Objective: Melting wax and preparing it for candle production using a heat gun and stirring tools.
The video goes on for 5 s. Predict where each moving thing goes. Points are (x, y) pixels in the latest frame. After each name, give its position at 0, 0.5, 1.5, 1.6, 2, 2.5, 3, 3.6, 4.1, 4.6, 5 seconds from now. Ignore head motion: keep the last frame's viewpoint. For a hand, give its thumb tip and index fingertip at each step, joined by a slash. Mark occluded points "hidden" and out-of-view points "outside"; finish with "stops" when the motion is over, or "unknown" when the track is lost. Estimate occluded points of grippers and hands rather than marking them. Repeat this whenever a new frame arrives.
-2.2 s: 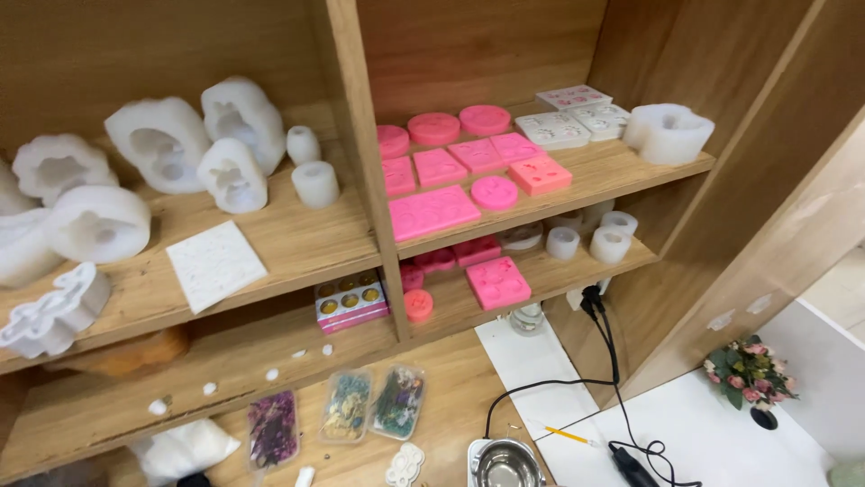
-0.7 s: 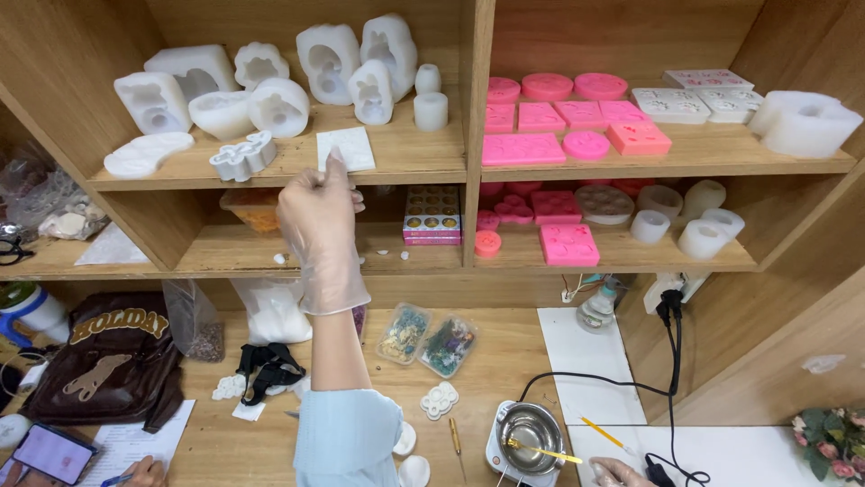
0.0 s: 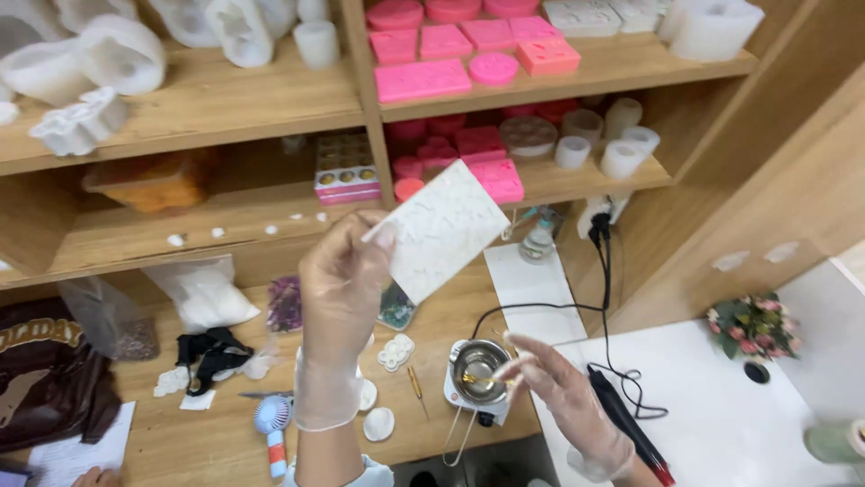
flat white square silicone mold: (437, 230) (534, 367) outside outside (554, 417) (553, 410) (547, 406) (562, 420) outside outside outside
steel melting pot with wire handle: (481, 372) (481, 372) (481, 372) (481, 372) (481, 372) (481, 372) (455, 367) (477, 364) outside outside outside
gold stirring spoon: (485, 375) (485, 375) (485, 375) (485, 375) (485, 375) (485, 375) (485, 375) (495, 380) outside outside outside
left hand: (375, 240)/(371, 263) (518, 350)/(506, 365) outside outside/(557, 486) (549, 433)/(537, 409) (527, 472)/(530, 462) (444, 439)/(449, 442) (453, 419)/(443, 432) outside outside outside
right hand: (527, 369)/(508, 339) (602, 379)/(580, 350) outside outside (574, 435)/(570, 433) (550, 422)/(572, 411) (538, 415)/(551, 387) (579, 443)/(588, 426) outside outside unknown

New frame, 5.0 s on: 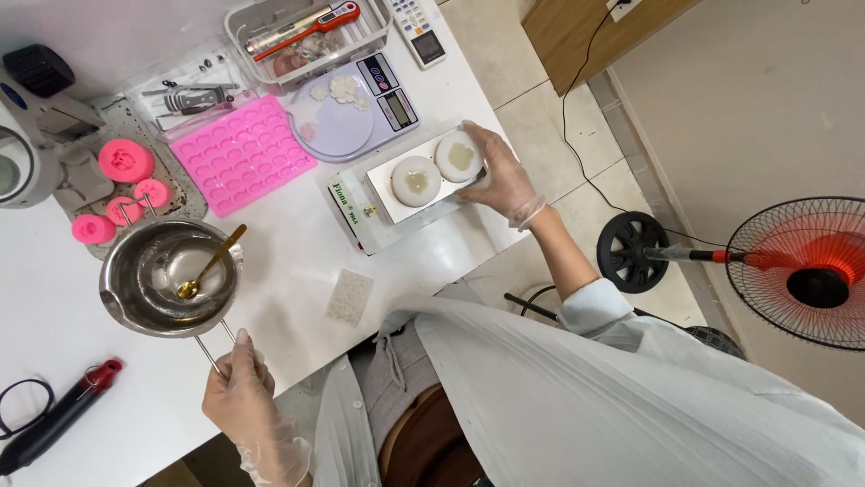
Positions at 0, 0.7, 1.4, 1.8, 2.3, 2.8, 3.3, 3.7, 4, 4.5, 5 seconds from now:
steel melting pot with wire handle: (169, 277) (168, 271) (166, 271) (163, 274) (151, 290) (142, 358) outside outside outside (104, 421) (139, 398)
gold stirring spoon: (212, 261) (210, 257) (207, 257) (205, 261) (194, 275) (171, 343) (128, 485) outside outside (135, 399) (172, 376)
white cylindrical candle mold: (459, 157) (470, 161) (466, 159) (468, 162) (479, 151) (369, 166) (250, 278) (235, 285) (229, 277) stops
white cylindrical candle mold: (415, 181) (415, 181) (415, 181) (415, 181) (415, 181) (415, 181) (415, 181) (415, 181) (415, 181) (415, 181) (447, 190)
left hand: (238, 335)/(250, 361) (235, 328)/(245, 354) (232, 330)/(241, 356) (228, 335)/(237, 358) (216, 352)/(226, 375) (208, 413)/(223, 425) outside outside outside (185, 461)/(206, 479) (213, 442)/(232, 457)
right hand: (457, 201)/(464, 121) (465, 203)/(454, 128) (447, 189)/(460, 132) (451, 193)/(462, 136) (456, 185)/(465, 123) (334, 235)/(311, 165) (206, 340)/(184, 290) (187, 354)/(154, 294) (207, 359)/(168, 297) (418, 256)/(427, 170) (410, 226)/(440, 166)

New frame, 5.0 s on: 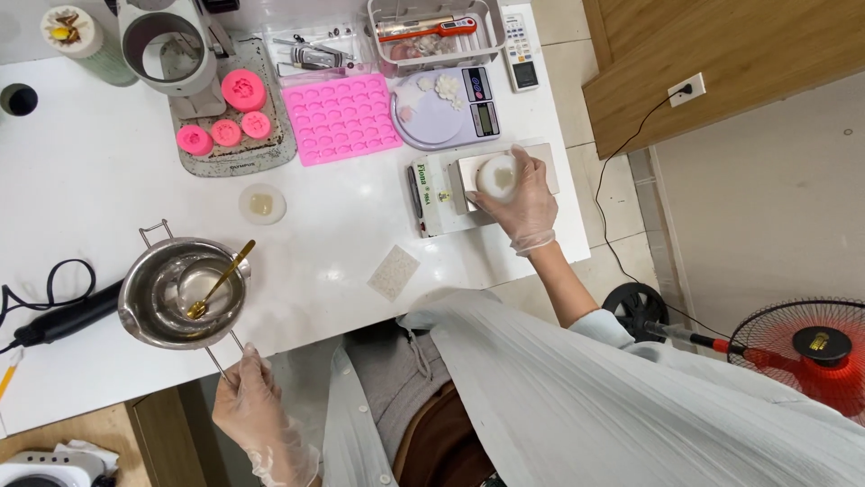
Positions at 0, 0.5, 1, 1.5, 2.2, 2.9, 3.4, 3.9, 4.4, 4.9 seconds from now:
steel melting pot with wire handle: (182, 292) (181, 292) (176, 288) (124, 354) (78, 435) (142, 344) outside outside outside outside
gold stirring spoon: (222, 279) (219, 279) (216, 274) (167, 333) (120, 406) (176, 327) outside outside outside outside
white cylindrical candle mold: (500, 177) (504, 175) (508, 173) (366, 197) (278, 224) (289, 231) stops
left hand: (247, 349)/(262, 367) (246, 347)/(258, 365) (242, 345)/(256, 364) (208, 403)/(223, 415) (179, 475)/(194, 482) (219, 383)/(234, 392) outside outside outside (337, 321)/(266, 312)
right hand: (471, 198)/(515, 148) (473, 181)/(519, 150) (483, 181)/(524, 145) (341, 219)/(360, 168) (259, 256)/(262, 200) (355, 289)/(359, 246) (312, 310)/(298, 271) (307, 310)/(289, 271) (308, 296)/(295, 257) (276, 179)/(259, 191)

